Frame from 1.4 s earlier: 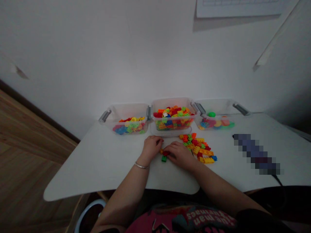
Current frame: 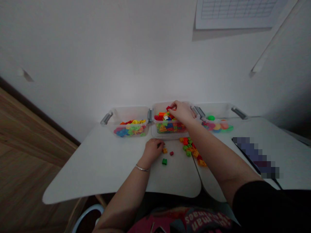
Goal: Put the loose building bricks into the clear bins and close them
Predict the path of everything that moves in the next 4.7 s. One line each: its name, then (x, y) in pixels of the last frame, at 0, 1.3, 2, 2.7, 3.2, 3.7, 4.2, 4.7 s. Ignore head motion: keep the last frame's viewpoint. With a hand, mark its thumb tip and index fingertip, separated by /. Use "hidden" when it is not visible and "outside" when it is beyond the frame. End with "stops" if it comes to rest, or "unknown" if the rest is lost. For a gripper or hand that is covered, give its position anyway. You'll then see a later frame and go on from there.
small red brick: (172, 153) (172, 153) (179, 136) (175, 106) hidden hidden hidden hidden
small yellow brick: (165, 151) (165, 151) (165, 151) (165, 151) (165, 151) (165, 151) (165, 150) (168, 138)
right hand: (169, 109)/(171, 109) (172, 155)/(171, 153) (180, 137)/(178, 137) (171, 109)/(171, 108) (174, 106)/(171, 103) (169, 143)/(166, 140) (166, 153)/(162, 149) (169, 141)/(167, 136)

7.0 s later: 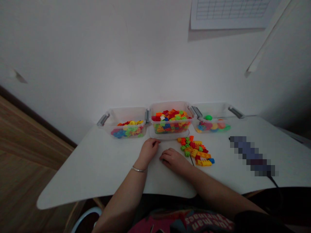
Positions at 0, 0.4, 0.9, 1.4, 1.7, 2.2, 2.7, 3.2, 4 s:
dark green square brick: (163, 161) (166, 159) (176, 129) (171, 111) hidden hidden hidden hidden hidden
pile of loose colorful bricks: (195, 151) (195, 151) (195, 151) (195, 151) (195, 151) (195, 151) (193, 147) (191, 147) (186, 146)
left hand: (157, 142)/(160, 143) (157, 143)/(160, 143) (158, 144)/(161, 144) (159, 146)/(161, 146) (160, 146)/(162, 146) (161, 146)/(164, 145) (182, 159)/(188, 149) (185, 156)/(190, 148) (172, 153)/(174, 143)
right hand: (163, 161)/(160, 161) (171, 162)/(161, 160) (174, 132)/(174, 126) (169, 112)/(170, 109) (168, 114)/(167, 112) (196, 134)/(193, 131) (192, 155)/(193, 143) (193, 154)/(193, 143) (187, 150)/(185, 146)

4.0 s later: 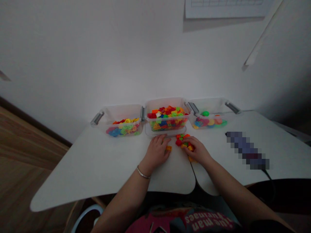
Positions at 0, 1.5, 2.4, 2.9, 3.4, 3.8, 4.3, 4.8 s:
pile of loose colorful bricks: (181, 144) (175, 146) (171, 148) stops
long yellow brick: hidden hidden hidden (184, 147) (192, 119) (176, 102) (175, 108) (175, 108)
left hand: (168, 151)/(171, 141) (172, 154)/(174, 139) (163, 145)/(163, 142) (168, 151)/(170, 141) stops
right hand: (184, 147)/(181, 143) (186, 140)/(185, 134) (175, 143)/(174, 137) (184, 149)/(183, 144) (191, 123)/(192, 118) (177, 105)/(179, 103) (184, 103)/(182, 103) (178, 142)/(175, 136)

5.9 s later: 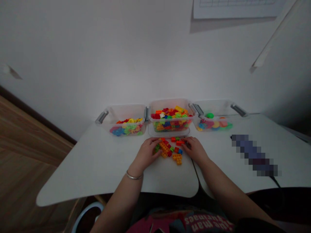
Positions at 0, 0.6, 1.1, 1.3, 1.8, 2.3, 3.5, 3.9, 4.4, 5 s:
orange rectangular brick: (180, 143) (180, 143) (180, 144) (180, 144) (180, 104) (173, 108) hidden hidden hidden hidden
small blue brick: (180, 151) (180, 151) (180, 151) (180, 151) (180, 151) (180, 151) (181, 150) (183, 148) (187, 130) (178, 107)
left hand: (161, 150)/(162, 141) (153, 142)/(153, 138) (155, 142)/(157, 140) stops
right hand: (182, 144)/(180, 141) (183, 144)/(182, 141) (182, 146)/(182, 144) (182, 146)/(182, 144) (181, 107)/(183, 106) (176, 109)/(175, 107) (182, 151)/(179, 146) (183, 151)/(180, 146) (186, 133)/(186, 128) (178, 109)/(178, 105)

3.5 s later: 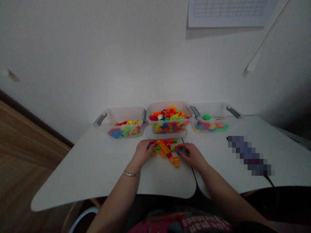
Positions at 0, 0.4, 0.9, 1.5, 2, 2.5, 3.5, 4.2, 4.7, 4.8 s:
small blue brick: (179, 151) (181, 149) (184, 131) (176, 109) (174, 113) stops
small lime green brick: (175, 140) (175, 140) (175, 140) (175, 140) (175, 140) (175, 140) (183, 141) (181, 108) hidden hidden
right hand: (180, 152)/(177, 147) (181, 152)/(178, 148) (184, 134)/(184, 129) (176, 111)/(176, 107) (178, 107)/(176, 106) (179, 142)/(173, 139) (183, 143)/(180, 140) (179, 109)/(179, 107) (180, 109)/(180, 106) (182, 112)/(180, 109)

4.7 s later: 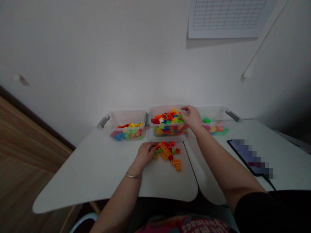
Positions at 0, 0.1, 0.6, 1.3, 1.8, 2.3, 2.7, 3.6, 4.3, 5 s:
small orange brick: (172, 144) (172, 144) (172, 144) (180, 145) (186, 121) (176, 107) (173, 112) hidden hidden hidden
small red-orange brick: (177, 151) (177, 151) (177, 151) (177, 151) (177, 151) (177, 151) (177, 151) (177, 152) (180, 149) (182, 106)
right hand: (181, 112)/(181, 110) (183, 116)/(181, 113) (180, 148)/(172, 146) (179, 147)/(177, 147) (184, 124)/(185, 121) (172, 108)/(174, 106) (170, 114)/(171, 112) (179, 153)/(176, 147) (179, 152)/(177, 149) (180, 108)/(180, 104)

